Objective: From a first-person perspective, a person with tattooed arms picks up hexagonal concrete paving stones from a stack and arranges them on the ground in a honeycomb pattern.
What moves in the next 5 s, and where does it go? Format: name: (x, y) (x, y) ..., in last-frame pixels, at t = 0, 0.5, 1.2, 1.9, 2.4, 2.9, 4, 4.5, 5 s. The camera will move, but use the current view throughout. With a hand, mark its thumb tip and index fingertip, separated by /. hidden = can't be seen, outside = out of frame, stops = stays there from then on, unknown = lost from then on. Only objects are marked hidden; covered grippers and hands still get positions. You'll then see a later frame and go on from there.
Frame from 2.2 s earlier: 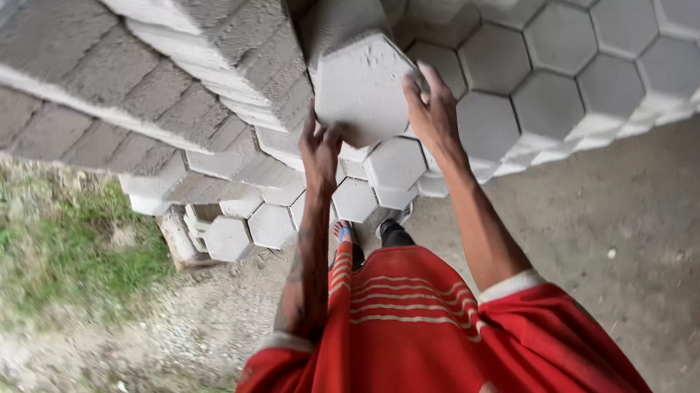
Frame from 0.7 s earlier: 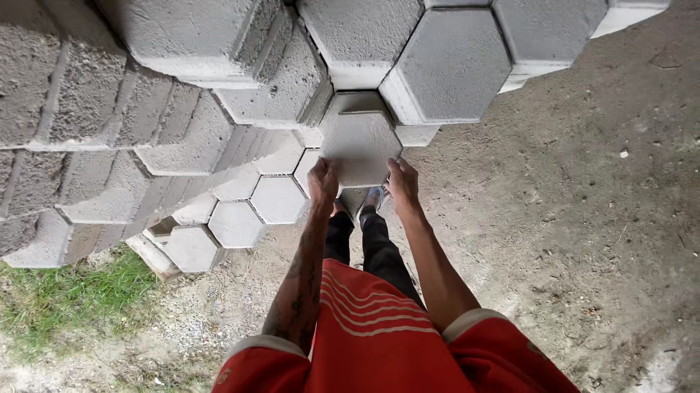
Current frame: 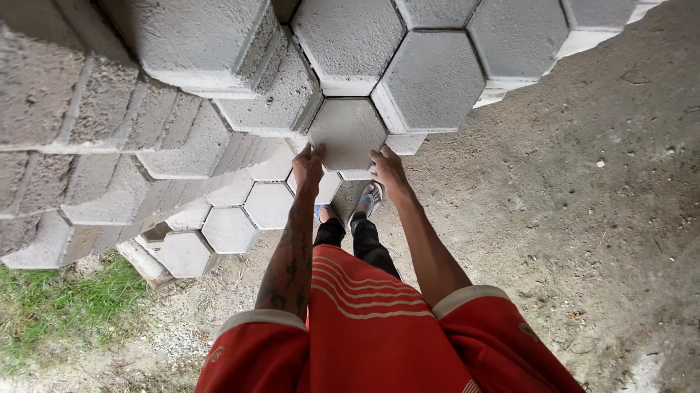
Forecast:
gray hexagonal concrete paver: (191, 33) (191, 33) (192, 61) (197, 37) (239, 60) (305, 146) (359, 161) (354, 142) (350, 137)
left hand: (320, 146)/(313, 141) (286, 158)/(289, 154) (171, 145)/(183, 128) (190, 104)/(171, 101) (189, 103)/(182, 97) (243, 166)/(232, 141) (327, 160)/(313, 146) (331, 164)/(331, 169) (325, 150)/(325, 144)
right hand: (372, 151)/(382, 146) (355, 151)/(362, 145) (249, 95)/(287, 81) outside (278, 12)/outside (368, 135)/(372, 111) (394, 155)/(402, 150) (374, 152)/(382, 157) (380, 155)/(382, 157)

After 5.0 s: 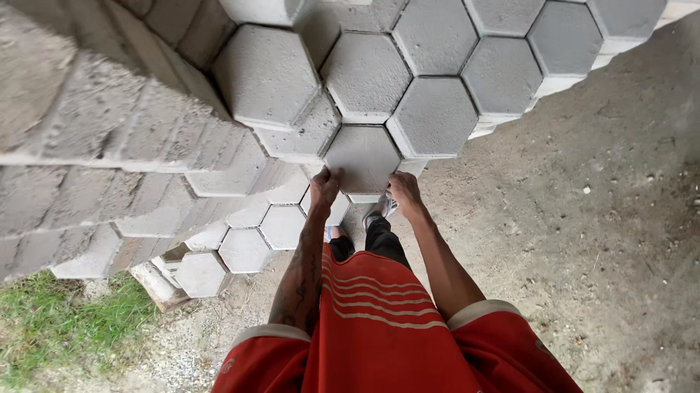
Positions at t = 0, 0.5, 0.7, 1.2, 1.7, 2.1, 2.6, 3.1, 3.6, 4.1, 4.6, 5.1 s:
gray hexagonal concrete paver: (266, 76) (266, 76) (266, 76) (275, 80) (287, 101) (288, 104) (374, 171) (377, 174) (373, 155) (373, 153) (369, 164) (369, 164)
left hand: (340, 169)/(339, 164) (319, 169)/(320, 169) (274, 156)/(269, 145) (274, 137)/(259, 128) (261, 134)/(248, 136) (263, 138)/(249, 137) (347, 161)/(331, 167) (347, 172)/(333, 168) (338, 169)/(344, 175) (341, 164)/(338, 158) (328, 196)/(326, 192) (314, 243)/(312, 233)
right hand: (388, 174)/(389, 176) (354, 162)/(376, 144) (333, 121)/(346, 101) (309, 87)/(320, 84) (312, 66)/(313, 37) (300, 76)/(309, 67) (406, 171)/(414, 159) (410, 180)/(420, 167) (414, 161)/(404, 176) (413, 156)/(401, 171) (411, 160)/(405, 169) (377, 223)/(401, 202)

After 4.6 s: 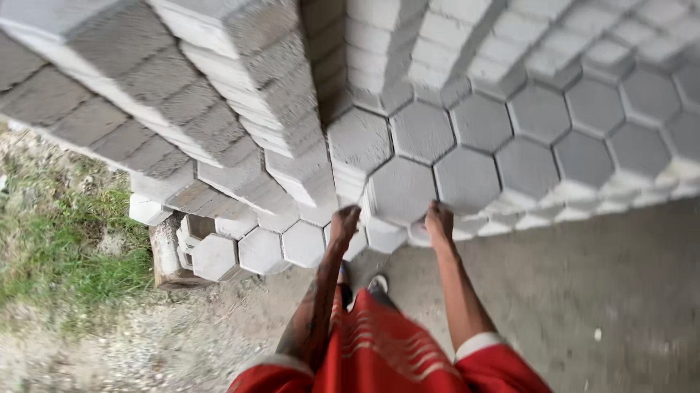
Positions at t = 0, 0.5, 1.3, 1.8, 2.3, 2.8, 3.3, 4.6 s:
gray hexagonal concrete paver: outside outside outside outside outside outside (222, 21) (303, 226)
left hand: (359, 209)/(357, 208) (338, 233)/(337, 229) (222, 135)/(229, 115) (159, 56)/(136, 13) (173, 57)/(143, 25) (193, 67)/(166, 51) (174, 48)/(129, 27) (275, 232)/(266, 208)
right hand: (434, 202)/(427, 212) (397, 221)/(418, 222) (275, 167)/(290, 155) outside (218, 47)/(278, 39) outside outside (332, 238)/(346, 231)

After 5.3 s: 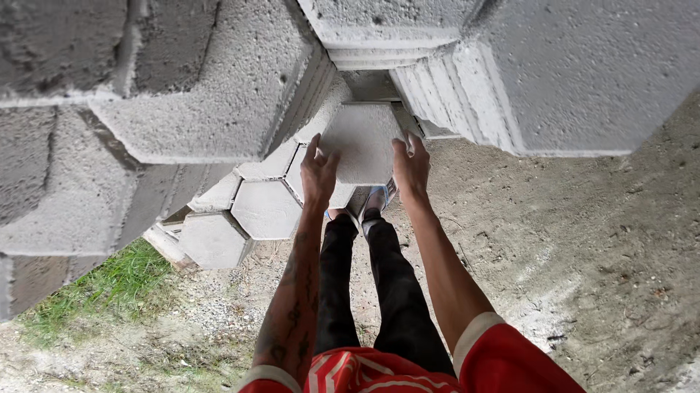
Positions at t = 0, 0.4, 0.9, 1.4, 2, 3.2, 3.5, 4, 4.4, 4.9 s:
gray hexagonal concrete paver: (364, 143) (362, 128) (360, 111) (361, 102) stops
left hand: (340, 153)/(321, 134) (338, 154)/(326, 141) (332, 141)/(323, 122) (300, 217)/(298, 207) outside unknown
right hand: (394, 140)/(405, 129) (388, 142)/(399, 140) (395, 132)/(397, 125) (398, 204)/(399, 194) outside/(323, 332) unknown

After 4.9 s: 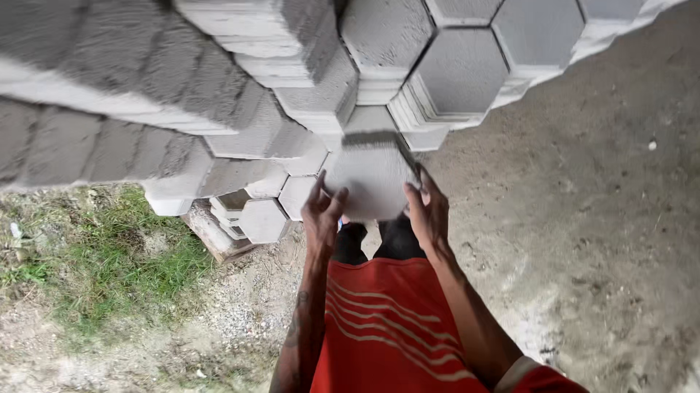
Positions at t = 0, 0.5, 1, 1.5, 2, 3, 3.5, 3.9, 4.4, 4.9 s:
gray hexagonal concrete paver: (370, 178) (374, 176) (371, 136) (370, 129) (369, 123) stops
gray hexagonal concrete paver: hidden hidden hidden hidden hidden outside outside outside outside (311, 31)
left hand: (348, 187)/(324, 171) (361, 167)/(347, 166) (357, 131)/(355, 133) (352, 138)/(352, 133) (346, 150)/(344, 147) (237, 147)/(227, 103) (257, 56)/(201, 50) (258, 47)/(216, 52) (250, 47)/(211, 42) (264, 73)/(224, 42)
right hand: (406, 181)/(418, 165) (397, 163)/(403, 162) (391, 135)/(398, 134) (394, 132)/(395, 134) (387, 149)/(392, 152) outside outside outside outside (365, 44)/outside

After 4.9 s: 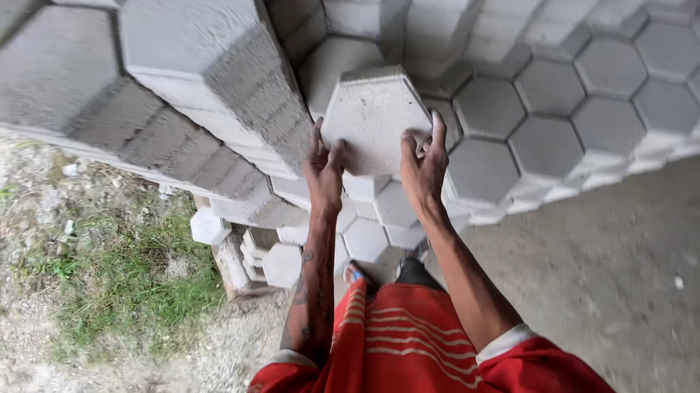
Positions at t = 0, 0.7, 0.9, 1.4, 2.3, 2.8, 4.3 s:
gray hexagonal concrete paver: (375, 122) (401, 220) (404, 203) (400, 198) stops
gray hexagonal concrete paver: (331, 62) (331, 62) (331, 62) (331, 62) (331, 62) (331, 62) (354, 103)
left hand: (338, 141)/(318, 119) (381, 228)/(375, 214) (382, 212)/(378, 200) (379, 210)/(375, 205) (378, 227)/(376, 226) (364, 191)/(367, 184) (334, 144)/(311, 148)
right hand: (408, 135)/(432, 111) (416, 230)/(429, 225) (417, 214)/(430, 208) (415, 207)/(417, 210) (418, 215)/(421, 215) (403, 201)/(400, 197) (378, 69)/(380, 66)

